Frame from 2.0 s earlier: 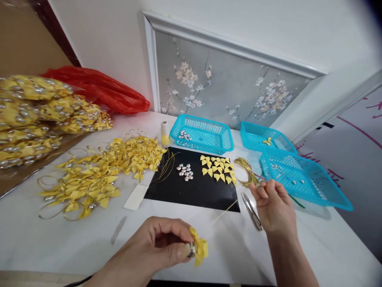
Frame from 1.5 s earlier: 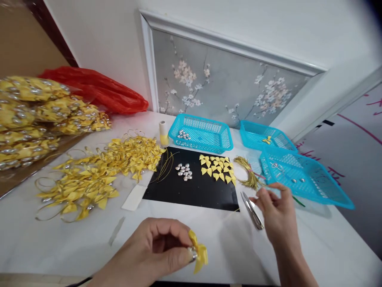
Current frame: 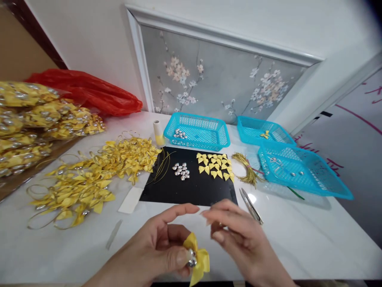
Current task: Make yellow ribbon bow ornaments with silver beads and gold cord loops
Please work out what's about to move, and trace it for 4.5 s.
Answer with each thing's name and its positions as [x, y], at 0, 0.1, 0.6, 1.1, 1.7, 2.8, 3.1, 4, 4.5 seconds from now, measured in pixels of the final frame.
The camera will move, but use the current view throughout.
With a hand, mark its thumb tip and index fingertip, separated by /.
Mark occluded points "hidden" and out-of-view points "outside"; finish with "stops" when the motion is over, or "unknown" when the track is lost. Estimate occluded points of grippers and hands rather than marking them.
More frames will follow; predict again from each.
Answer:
yellow ribbon bow with silver bead: [196, 258] [199, 262] [189, 240] [189, 225] [185, 214] stops
gold cord loop: hidden hidden hidden hidden hidden [165, 171] [177, 191] [199, 221] [197, 230]
sewing needle with yellow thread: [201, 212] [201, 214] [201, 220] [201, 225] hidden hidden hidden [209, 195] hidden
left hand: [194, 250]/[197, 209] [195, 254]/[200, 211] [192, 236]/[196, 229] [186, 225]/[192, 228] [184, 217]/[194, 225] [158, 183]/[161, 186] [168, 199]/[172, 206] [194, 244]/[206, 255] [194, 228]/[190, 240]
right hand: [213, 229]/[197, 218] [197, 242]/[179, 242] [201, 233]/[196, 244] [201, 225]/[201, 241] [203, 221]/[202, 235] unknown

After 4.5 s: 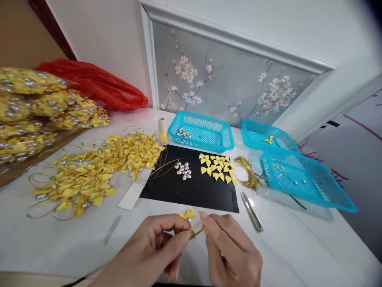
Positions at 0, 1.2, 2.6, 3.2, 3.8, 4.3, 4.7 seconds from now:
gold cord loop: [199, 231] [189, 248] [195, 257] [199, 253] [199, 243] [198, 242] [200, 234]
left hand: [196, 229]/[191, 241] [197, 238]/[196, 258] [195, 234]/[192, 261] [198, 244]/[203, 237] [197, 234]/[197, 249] [195, 234]/[197, 251] [189, 221]/[192, 216]
right hand: [210, 229]/[199, 214] [202, 237]/[189, 223] [206, 244]/[193, 245] [211, 237]/[200, 247] [209, 240]/[199, 232] [208, 238]/[198, 245] [211, 226]/[205, 239]

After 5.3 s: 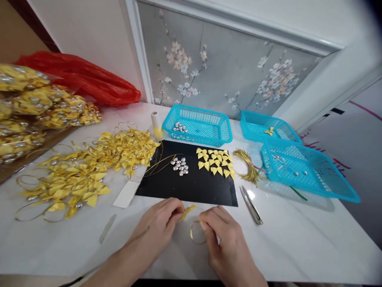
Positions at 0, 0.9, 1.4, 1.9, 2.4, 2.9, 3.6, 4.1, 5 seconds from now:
yellow ribbon bow with silver bead: [187, 211] [189, 218] [191, 219] [186, 221] [186, 217] [184, 219] [185, 220] [185, 220] [186, 223]
gold cord loop: [198, 233] [197, 240] [195, 238] [192, 237] [186, 236] [189, 233] [188, 232] [187, 231] [187, 235]
sewing needle with yellow thread: hidden [204, 202] [204, 202] [205, 199] hidden hidden [195, 217] [194, 218] hidden
left hand: [179, 213]/[184, 219] [195, 223]/[198, 225] [195, 219]/[195, 227] [190, 218]/[189, 223] [185, 218]/[189, 225] [187, 212]/[185, 218] [184, 216]/[180, 215] [185, 217]/[180, 213] [185, 222]/[181, 220]
right hand: [208, 220]/[199, 233] [208, 228]/[193, 232] [207, 224]/[193, 234] [216, 208]/[205, 203] [196, 224]/[185, 234] [213, 235]/[195, 216] [211, 222]/[194, 221] [210, 231]/[193, 221] [205, 231]/[190, 226]

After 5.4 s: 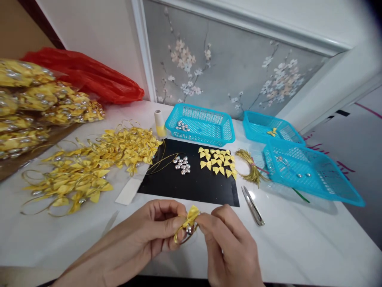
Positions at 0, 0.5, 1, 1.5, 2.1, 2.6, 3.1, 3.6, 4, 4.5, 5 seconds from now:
yellow ribbon bow with silver bead: [188, 222] [187, 225] [188, 227] [187, 224] [185, 216] [185, 209] [184, 206] [174, 200] stops
gold cord loop: [187, 234] [183, 239] [183, 242] [190, 242] [184, 233] [183, 226] [181, 219] [177, 214] [177, 216] [177, 215] [176, 212]
sewing needle with yellow thread: hidden hidden hidden [198, 224] [194, 219] [191, 216] [194, 233] [187, 205] hidden hidden hidden
left hand: [189, 219]/[186, 224] [189, 221]/[186, 224] [192, 224]/[187, 227] [193, 219]/[191, 231] [184, 217]/[186, 222] [183, 218]/[185, 222] [170, 218]/[182, 217] [167, 209]/[173, 209] [167, 211]/[173, 211] [169, 203]/[169, 204] [169, 205]/[170, 209]
right hand: [208, 226]/[191, 221] [205, 228]/[189, 222] [203, 227]/[189, 226] [210, 226]/[201, 220] [199, 221]/[190, 235] [197, 216]/[187, 223] [194, 212]/[190, 225] [191, 211]/[187, 209] [185, 203]/[186, 217] [188, 210]/[180, 221] [181, 202]/[178, 218]

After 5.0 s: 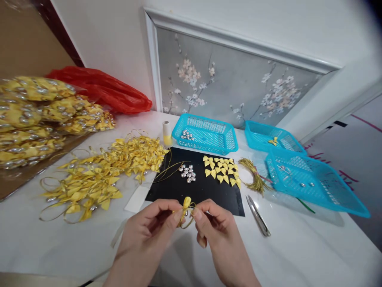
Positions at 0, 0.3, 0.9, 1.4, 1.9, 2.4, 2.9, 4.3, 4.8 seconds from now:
yellow ribbon bow with silver bead: [186, 208] [186, 208] [189, 214] [189, 214] [188, 213] [186, 211] [190, 217] [191, 212] [162, 192]
gold cord loop: [188, 218] [190, 218] [194, 228] [191, 227] [193, 225] [192, 223] [190, 229] [188, 237] [168, 199]
sewing needle with yellow thread: hidden hidden [201, 213] [196, 219] [203, 234] [218, 239] hidden hidden hidden
left hand: [182, 211]/[183, 215] [184, 208]/[184, 210] [190, 212]/[187, 215] [187, 212]/[182, 213] [185, 213]/[181, 213] [186, 212]/[180, 211] [181, 218]/[181, 218] [190, 221]/[191, 223] [164, 197]/[164, 198]
right hand: [193, 208]/[190, 224] [199, 212]/[200, 230] [210, 215]/[198, 215] [206, 223]/[195, 226] [213, 229]/[206, 241] [226, 238]/[223, 247] [201, 216]/[194, 221] [198, 222]/[180, 226] unknown

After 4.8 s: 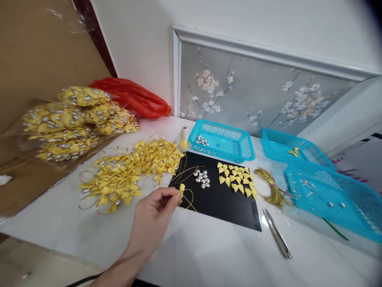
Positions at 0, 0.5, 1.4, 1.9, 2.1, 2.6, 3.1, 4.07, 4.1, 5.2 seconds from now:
yellow ribbon bow with silver bead: [181, 193] [221, 233] [220, 232] [223, 230] [224, 231] [224, 230] [224, 227] [223, 221] [222, 220] [221, 223]
gold cord loop: [187, 200] [224, 256] [221, 249] [222, 244] [222, 245] [224, 244] [220, 243] [218, 235] stops
left hand: [183, 198]/[183, 199] [221, 229]/[217, 238] [214, 231]/[224, 236] [207, 229]/[219, 234] [209, 227]/[221, 236] [221, 225]/[219, 241] [219, 226]/[224, 240] [222, 219]/[224, 232] [222, 219]/[223, 232] [225, 220]/[221, 232]

